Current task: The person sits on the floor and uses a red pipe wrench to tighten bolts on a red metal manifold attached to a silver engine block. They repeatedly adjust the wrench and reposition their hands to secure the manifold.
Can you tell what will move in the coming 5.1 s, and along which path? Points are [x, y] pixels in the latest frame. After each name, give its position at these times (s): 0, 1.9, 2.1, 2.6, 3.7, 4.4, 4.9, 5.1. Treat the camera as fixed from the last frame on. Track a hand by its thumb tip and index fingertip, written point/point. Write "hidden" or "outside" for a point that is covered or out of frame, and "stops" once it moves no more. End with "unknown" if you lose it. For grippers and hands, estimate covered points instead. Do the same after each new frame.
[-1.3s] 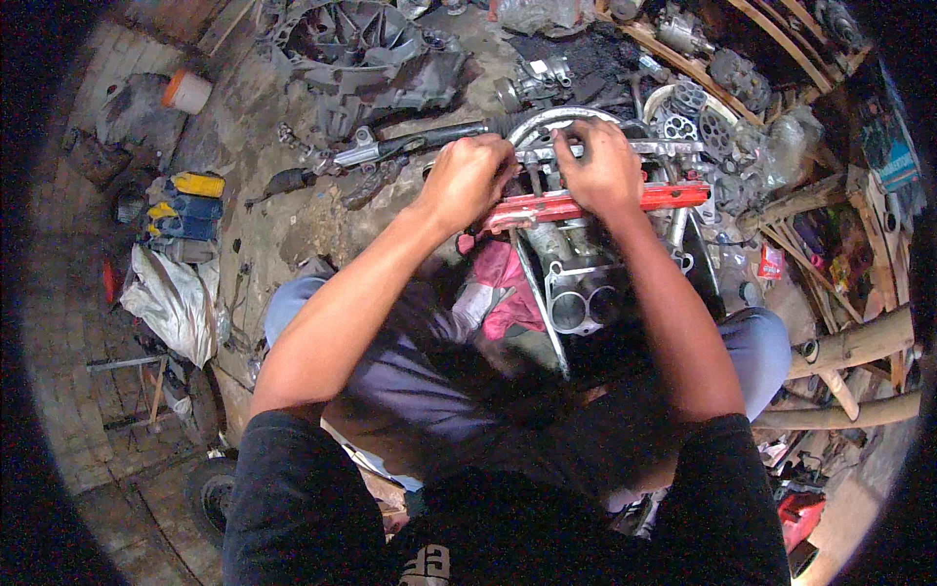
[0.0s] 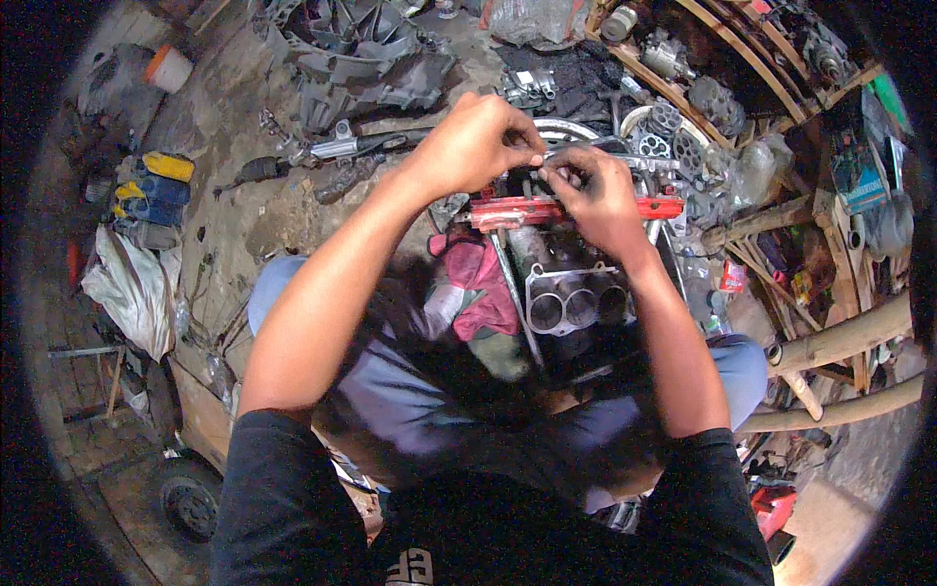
left hand: [536, 160]/[534, 144] [494, 232]/[493, 151] stops
right hand: [548, 175]/[553, 164] [554, 180]/[559, 176] [555, 181]/[560, 174] [555, 181]/[561, 174] [558, 185]/[560, 175] [563, 186]/[558, 175] [566, 188]/[561, 174] [566, 193]/[562, 178]

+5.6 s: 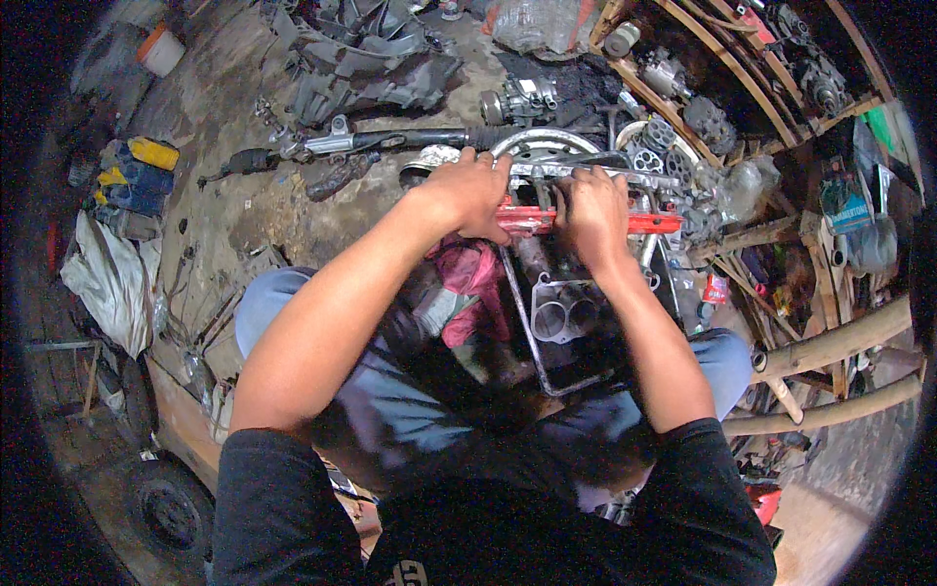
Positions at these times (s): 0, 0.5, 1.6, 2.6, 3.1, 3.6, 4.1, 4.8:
right hand: [562, 192]/[566, 187] [559, 189]/[562, 181] [550, 190]/[552, 190] [527, 201]/[526, 192] [527, 196]/[528, 193] [532, 193]/[526, 183] [530, 192]/[530, 186] [529, 199]/[530, 194]

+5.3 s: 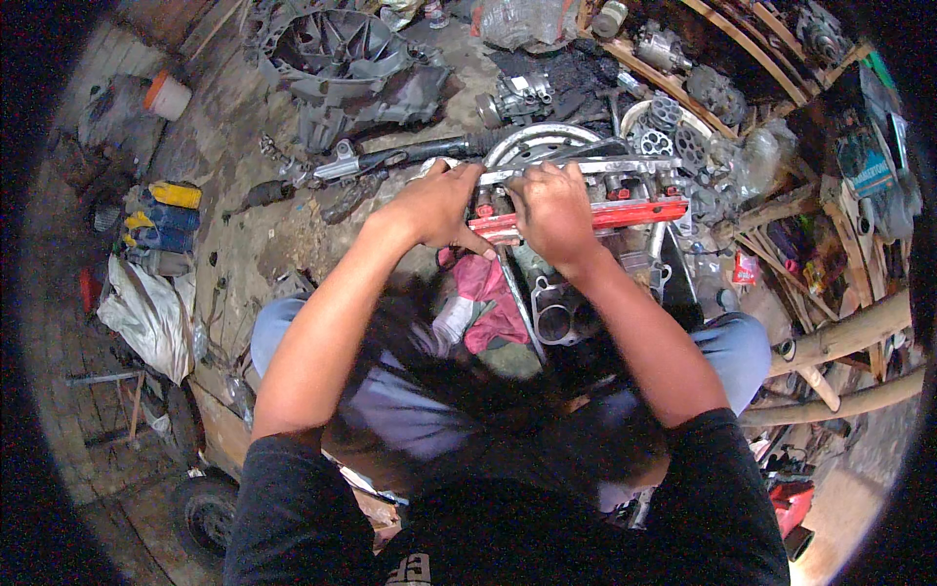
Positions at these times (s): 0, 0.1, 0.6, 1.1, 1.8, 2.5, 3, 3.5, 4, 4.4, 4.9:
right hand: [515, 195]/[517, 188] [514, 197]/[515, 190] [510, 207]/[512, 197] [512, 199]/[515, 191] [516, 203]/[518, 195] [529, 205]/[527, 199] [537, 206]/[531, 191] [529, 197]/[530, 186] stops

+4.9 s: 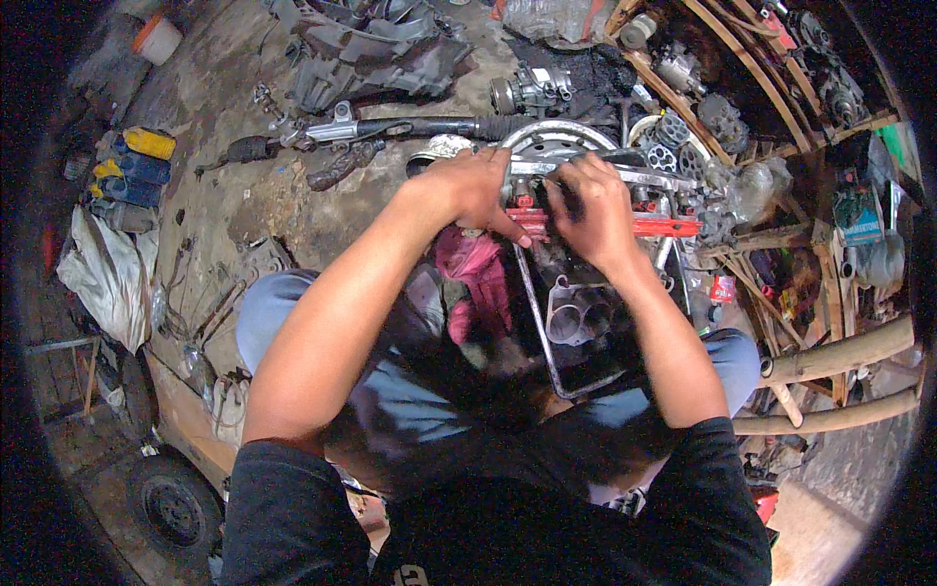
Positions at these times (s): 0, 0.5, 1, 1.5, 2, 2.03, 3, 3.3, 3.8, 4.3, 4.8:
left hand: [519, 248]/[496, 154] [517, 247]/[499, 152] [514, 240]/[505, 154] [507, 182]/[516, 169] [491, 178]/[512, 165] [493, 178]/[511, 164] [507, 172]/[510, 156] [504, 175]/[505, 161] [501, 183]/[512, 159] [505, 165]/[512, 153] [488, 182]/[509, 169]
right hand: [557, 191]/[559, 180] [554, 180]/[557, 168] [569, 176]/[572, 170] [580, 156]/[581, 154] [572, 154]/[575, 150] stops

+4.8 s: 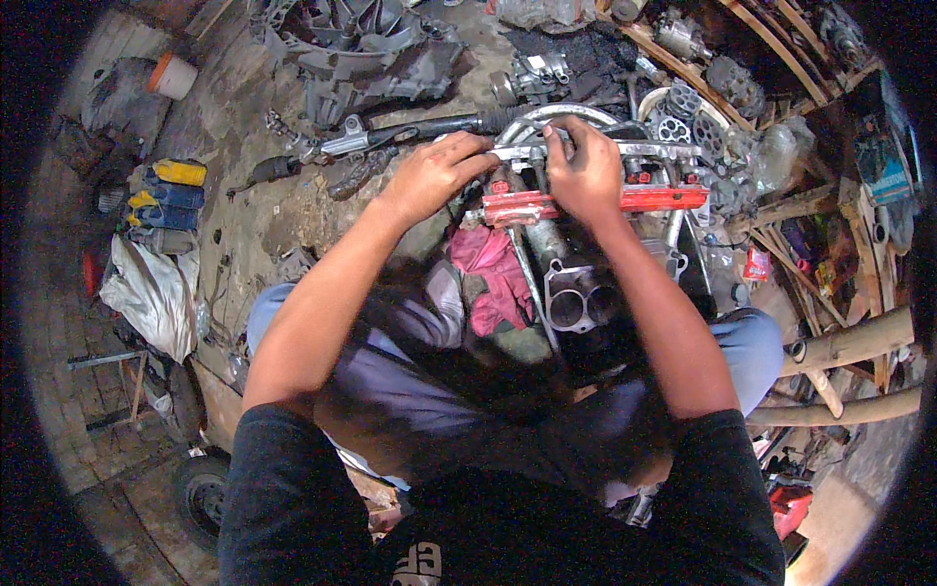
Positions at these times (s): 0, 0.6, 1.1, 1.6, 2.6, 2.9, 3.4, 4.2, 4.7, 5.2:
silver intake manifold with red rail: [589, 214] [590, 214] [591, 214] [589, 215] [583, 216] [579, 215] [562, 219] [578, 212] stops
left hand: [473, 174]/[493, 159] [483, 161]/[494, 147] [506, 142]/[504, 144] [484, 122]/[472, 130] [479, 196]/[467, 164] [474, 202]/[464, 173] [497, 164]/[491, 158] [486, 173]/[484, 166] [485, 169]/[477, 162] [484, 176]/[486, 160]
right hand: [550, 133]/[555, 128] [549, 132]/[554, 125] [550, 132]/[554, 127] [549, 131]/[554, 129] [540, 178]/[541, 163] [540, 184]/[538, 172] [529, 156]/[533, 147] [564, 139]/[577, 129] [566, 142]/[580, 137] [569, 144]/[585, 142]

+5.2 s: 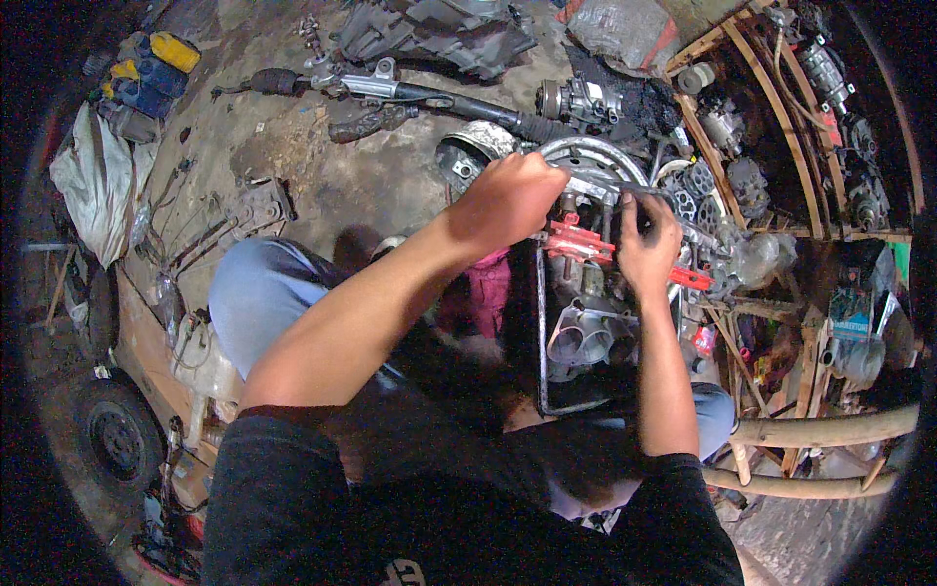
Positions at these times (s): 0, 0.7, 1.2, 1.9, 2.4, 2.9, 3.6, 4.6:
left hand: [546, 195]/[553, 180] [538, 191]/[544, 178] [554, 191]/[553, 181] [539, 198]/[539, 190] [549, 177]/[547, 168] [562, 198]/[542, 212] [551, 206]/[562, 199] [557, 191]/[547, 201]

